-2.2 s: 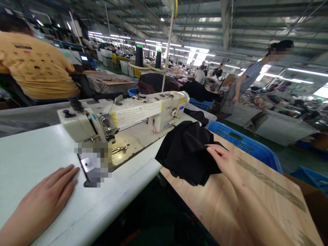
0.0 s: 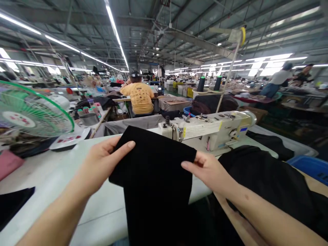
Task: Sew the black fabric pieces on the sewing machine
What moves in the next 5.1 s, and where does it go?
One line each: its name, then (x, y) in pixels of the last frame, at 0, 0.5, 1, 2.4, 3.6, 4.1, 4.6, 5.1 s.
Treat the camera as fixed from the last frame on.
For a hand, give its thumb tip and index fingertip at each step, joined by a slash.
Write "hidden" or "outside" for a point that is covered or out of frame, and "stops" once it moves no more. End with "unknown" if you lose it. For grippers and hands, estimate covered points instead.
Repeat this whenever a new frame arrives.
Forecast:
black fabric piece: (156, 184) (110, 187) (148, 200) (158, 187) (167, 178) (167, 172) (145, 173) (156, 188)
right hand: (183, 162)/(182, 161) (184, 168)/(174, 165) (180, 200)/(180, 207) (182, 166)/(183, 164) (194, 158)/(195, 156) (192, 156)/(194, 157) (181, 192)/(182, 183) (188, 199)/(182, 202)

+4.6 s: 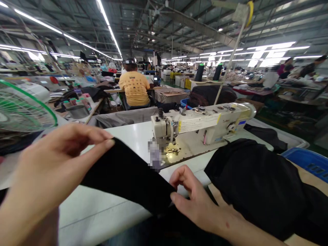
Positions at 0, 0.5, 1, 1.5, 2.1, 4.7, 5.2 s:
black fabric piece: (131, 176) (148, 186) (152, 180) (148, 169) (145, 153) (126, 138) (126, 138)
black fabric piece: hidden hidden hidden hidden hidden (174, 185) (161, 191)
left hand: (122, 139)/(114, 138) (157, 156)/(157, 156) (158, 151)/(160, 150) (167, 187)/(169, 184) (161, 174)/(166, 172) (158, 147)/(153, 148) unknown
right hand: (174, 195)/(175, 185) (182, 197)/(176, 201) (179, 197)/(174, 200) (180, 198)/(173, 198) (171, 173)/(166, 172) (205, 160)/(201, 156) unknown

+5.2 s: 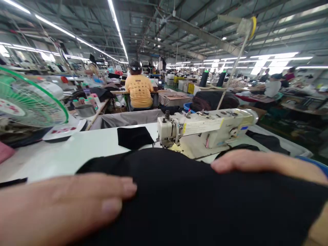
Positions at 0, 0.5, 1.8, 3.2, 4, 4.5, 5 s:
black fabric piece: (167, 185) (157, 190) (161, 178) (164, 173) (149, 196) (153, 194) (152, 185)

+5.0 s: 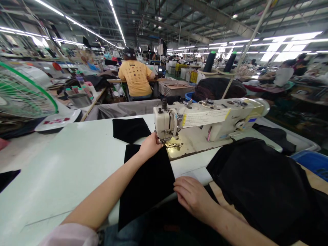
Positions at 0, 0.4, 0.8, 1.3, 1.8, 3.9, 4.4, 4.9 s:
black fabric piece: (147, 181) (146, 164) (144, 147) (140, 136) (129, 130) (129, 134) stops
black fabric piece: hidden hidden hidden hidden hidden (271, 131) (114, 244) (148, 199)
left hand: (159, 145)/(159, 140) (161, 194)/(174, 185) (161, 165)/(167, 163) (159, 149)/(163, 146) (144, 140)/(146, 134) (179, 102)/(168, 93) unknown
right hand: (180, 192)/(173, 193) (176, 185)/(169, 183) (171, 163)/(166, 162) (177, 159)/(172, 153) (245, 186)/(245, 190) (327, 101)/(311, 100) (210, 201)/(197, 193) (176, 188)/(186, 197)

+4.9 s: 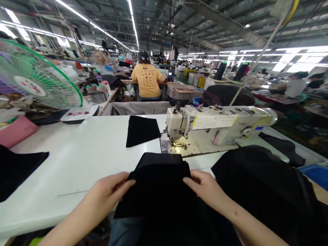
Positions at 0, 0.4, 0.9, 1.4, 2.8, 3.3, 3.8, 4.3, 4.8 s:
black fabric piece: (160, 184) (159, 176) (161, 169) (163, 165) (175, 162) (157, 162) (160, 178) (159, 171) (161, 156)
left hand: (140, 176)/(129, 186) (145, 157)/(145, 156) (145, 154)/(142, 151) (144, 146)/(143, 151) (140, 152)/(134, 150) unknown
right hand: (184, 179)/(193, 188) (182, 164)/(182, 163) (190, 152)/(187, 154) (196, 149)/(195, 148) (200, 146)/(202, 146) (183, 188)/(184, 175) (186, 188)/(181, 191) (185, 184)/(179, 185) (186, 183)/(177, 179)

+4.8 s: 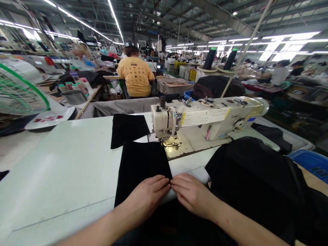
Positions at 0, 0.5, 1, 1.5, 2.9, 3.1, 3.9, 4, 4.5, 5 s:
black fabric piece: (142, 167) (139, 143) (134, 136) (122, 126) (100, 135) (100, 135) (103, 144) (103, 145) (112, 141) (101, 134)
black fabric piece: hidden hidden hidden (243, 189) (231, 231) (158, 213) (145, 201) (145, 200) (140, 195) (142, 217)
left hand: (164, 196)/(174, 192) (158, 160)/(164, 159) (155, 146)/(158, 140) (141, 135)/(145, 131) (201, 205)/(207, 203) (175, 172)/(178, 178) (128, 149)/(125, 154) (128, 145)/(128, 147) (136, 133)/(140, 128) (125, 152)/(131, 145)
right hand: (177, 192)/(168, 188) (167, 159)/(164, 160) (179, 164)/(173, 154) (239, 208)/(234, 200) unknown

